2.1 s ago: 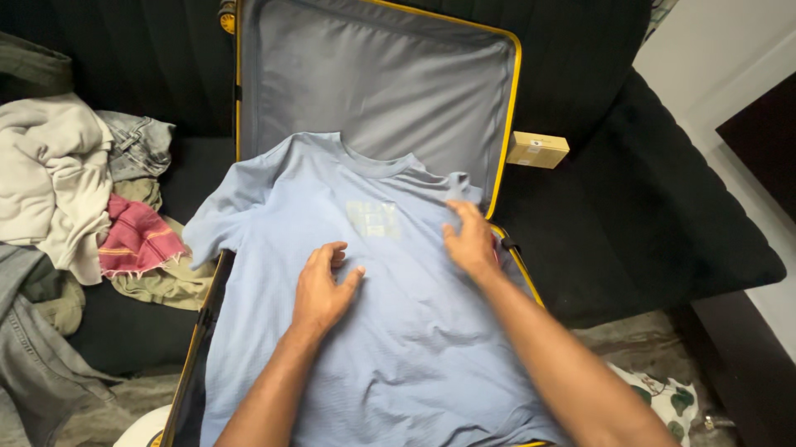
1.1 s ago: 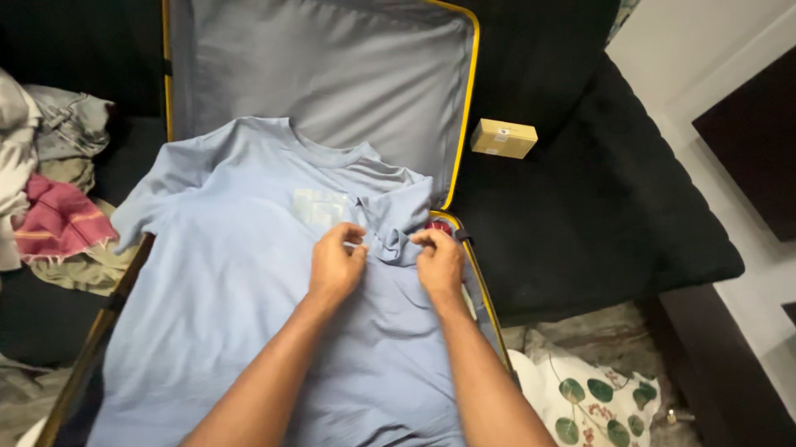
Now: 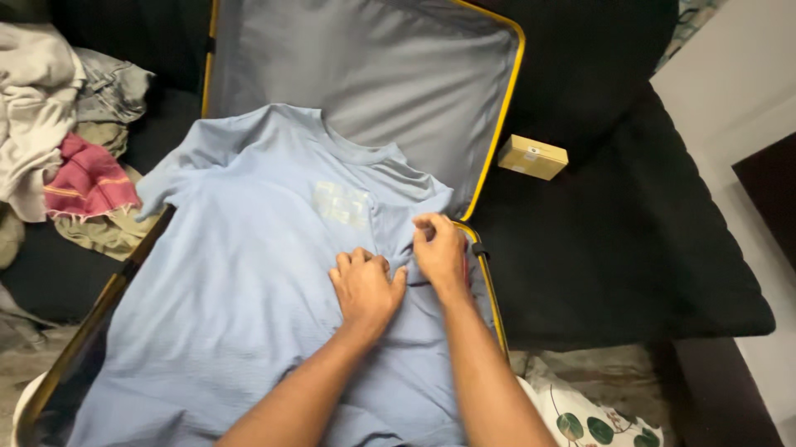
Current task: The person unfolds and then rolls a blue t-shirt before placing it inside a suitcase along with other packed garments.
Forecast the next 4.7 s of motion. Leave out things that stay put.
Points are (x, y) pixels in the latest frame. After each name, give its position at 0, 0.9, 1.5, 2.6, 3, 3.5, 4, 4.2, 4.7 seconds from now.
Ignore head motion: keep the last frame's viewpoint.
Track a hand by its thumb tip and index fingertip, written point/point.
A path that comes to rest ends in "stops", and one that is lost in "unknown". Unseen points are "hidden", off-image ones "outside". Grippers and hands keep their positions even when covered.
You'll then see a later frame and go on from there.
light blue t-shirt: (286, 292) (270, 293) (243, 271) (250, 260) (254, 263) (265, 263) (253, 243) (270, 238) (285, 254)
left hand: (404, 271)/(385, 269) (331, 213)/(315, 204) (194, 170)/(203, 162) (173, 210)/(154, 219) (160, 215)/(140, 203) (153, 198)/(143, 181) (158, 138)/(151, 104) (182, 151)/(164, 114) (211, 141)/(194, 123)
right hand: (417, 230)/(417, 219) (351, 126)/(348, 129) (205, 76)/(214, 82) (157, 160)/(141, 154) (279, 122)/(291, 108) (319, 136)/(338, 143) (374, 86)/(392, 91) (385, 92)/(407, 95) (392, 138)/(395, 129)

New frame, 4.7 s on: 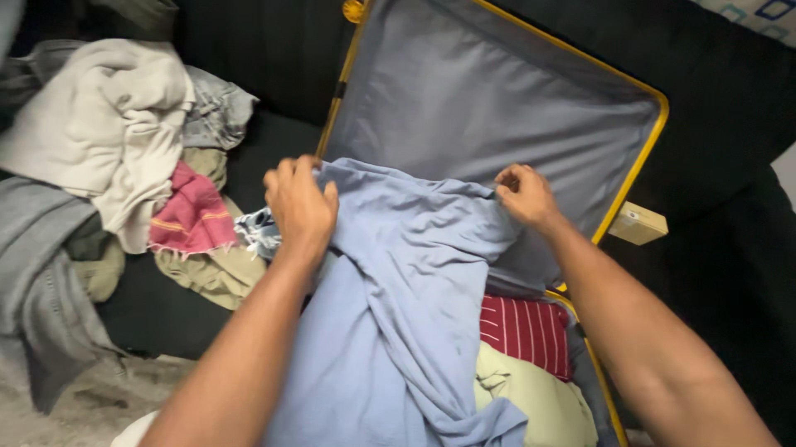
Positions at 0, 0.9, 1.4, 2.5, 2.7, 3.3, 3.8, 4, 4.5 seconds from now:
light blue t-shirt: (392, 310) (397, 304) (396, 309) (432, 298) (431, 299) (436, 324) (432, 341) (436, 341) (439, 338)
left hand: (332, 184)/(318, 165) (304, 166)/(289, 166) (318, 191)/(298, 186) (364, 176)/(366, 157) (369, 183)/(379, 155) (468, 298)/(457, 269) (468, 350)/(423, 341) (466, 357)/(429, 348) (479, 339)/(469, 341)
right hand: (498, 188)/(500, 178) (480, 181)/(482, 166) (484, 197)/(488, 193) (523, 164)/(532, 147) (520, 173)/(525, 150) (494, 292)/(505, 257) outside/(512, 430) outside outside

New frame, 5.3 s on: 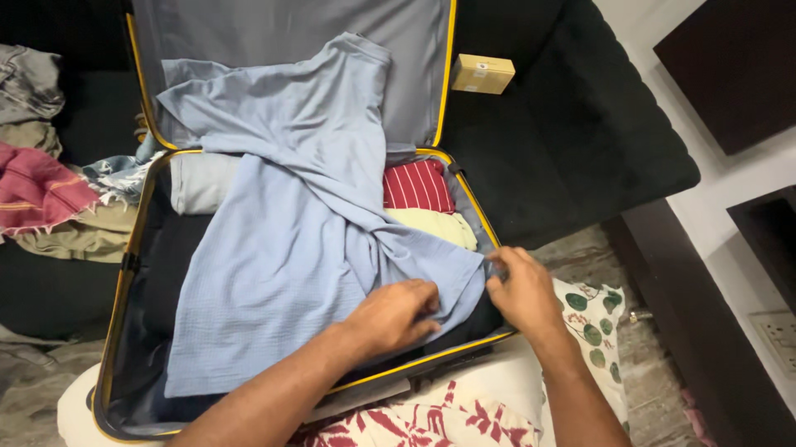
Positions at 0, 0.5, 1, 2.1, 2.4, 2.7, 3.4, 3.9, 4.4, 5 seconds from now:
light blue t-shirt: (305, 209) (303, 208) (304, 209) (304, 206) (304, 206) (304, 208) (298, 206) (281, 210) (287, 210) (288, 212)
left hand: (435, 328)/(431, 307) (451, 323)/(450, 313) (411, 296)/(403, 278) (389, 248)/(383, 252) (385, 250)/(381, 254) (385, 252)/(381, 257) (308, 211)/(300, 221) (209, 195)/(197, 188) (232, 203)/(226, 197) (340, 253)/(300, 211)
right hand: (494, 277)/(491, 257) (483, 285)/(482, 280) (472, 255)/(473, 242) (427, 323)/(438, 308) (415, 324)/(432, 313) (423, 320)/(435, 317) (319, 396)/(305, 366) (162, 426)/(151, 408) (155, 428)/(145, 417) (334, 378)/(345, 355)

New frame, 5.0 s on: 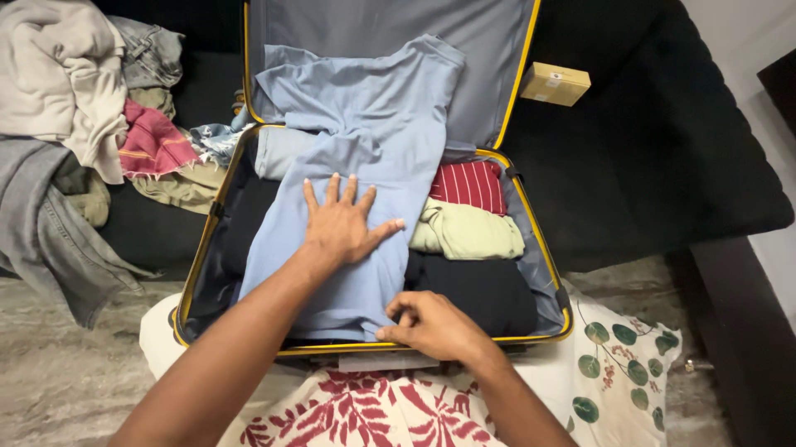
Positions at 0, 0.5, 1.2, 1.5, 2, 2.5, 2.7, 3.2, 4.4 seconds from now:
light blue t-shirt: (361, 184) (357, 185) (361, 188) (359, 191) (370, 193) (373, 197) (374, 192) (374, 198) (371, 180)
left hand: (402, 226)/(370, 185) (398, 223)/(368, 186) (311, 195)/(273, 180) (312, 217)/(261, 215) (327, 248)/(312, 231) (320, 312)/(291, 285) (302, 312)/(270, 293) (285, 284)/(221, 275) (425, 290)/(428, 215)
right hand: (384, 335)/(395, 318) (409, 337)/(415, 314) (427, 283)/(439, 281) (380, 298)/(390, 283) (437, 295)/(422, 289) (450, 327)/(445, 305) (450, 341)/(453, 312) (468, 342)/(478, 297) (423, 145)/(428, 150)

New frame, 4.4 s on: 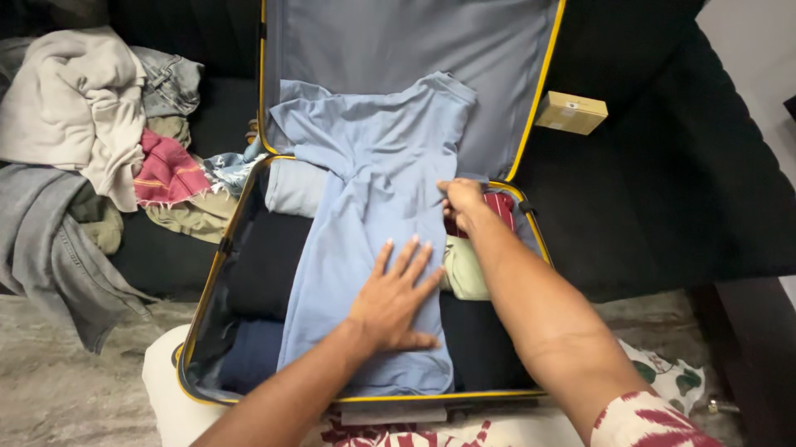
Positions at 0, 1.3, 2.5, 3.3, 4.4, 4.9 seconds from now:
light blue t-shirt: (383, 223) (372, 207) (374, 191) (369, 182) stops
left hand: (436, 346)/(441, 266) (350, 200)/(333, 204) (327, 192)/(318, 206) (339, 195)/(315, 199) (286, 129)/(276, 127) (295, 135)/(290, 139)
right hand: (437, 181)/(442, 186) (300, 151)/(309, 127) (299, 49)/(310, 47) (281, 55)/(286, 49) (310, 60)/(316, 57) (354, 57)/(354, 58)

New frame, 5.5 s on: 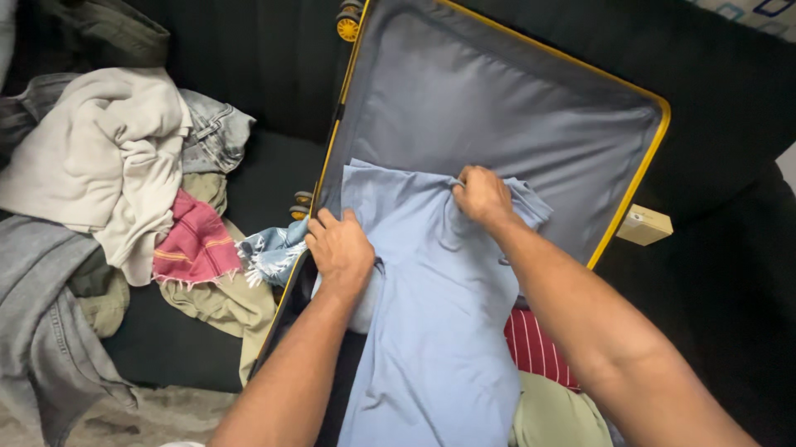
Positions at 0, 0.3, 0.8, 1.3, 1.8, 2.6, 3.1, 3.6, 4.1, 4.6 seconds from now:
light blue t-shirt: (442, 304) (442, 303) (456, 289) (460, 285) (463, 293) (461, 300) (463, 305) (470, 313) (472, 301) (479, 324)
left hand: (354, 232)/(344, 216) (371, 191)/(371, 152) (391, 165)/(376, 156) (395, 142)/(376, 106) (396, 185)/(353, 159) (413, 235)/(413, 208) (455, 276)/(459, 262) (487, 321)/(456, 265) (482, 326)/(450, 269) (469, 323)/(453, 284)
right hand: (453, 191)/(458, 185) (491, 193)/(511, 179) (574, 176)/(580, 163) (555, 148)/(572, 124) (490, 182)/(495, 156) (463, 175)/(458, 165) (489, 203)/(490, 185) (460, 237)/(475, 208) (448, 195)/(463, 152) (462, 263)/(487, 217)

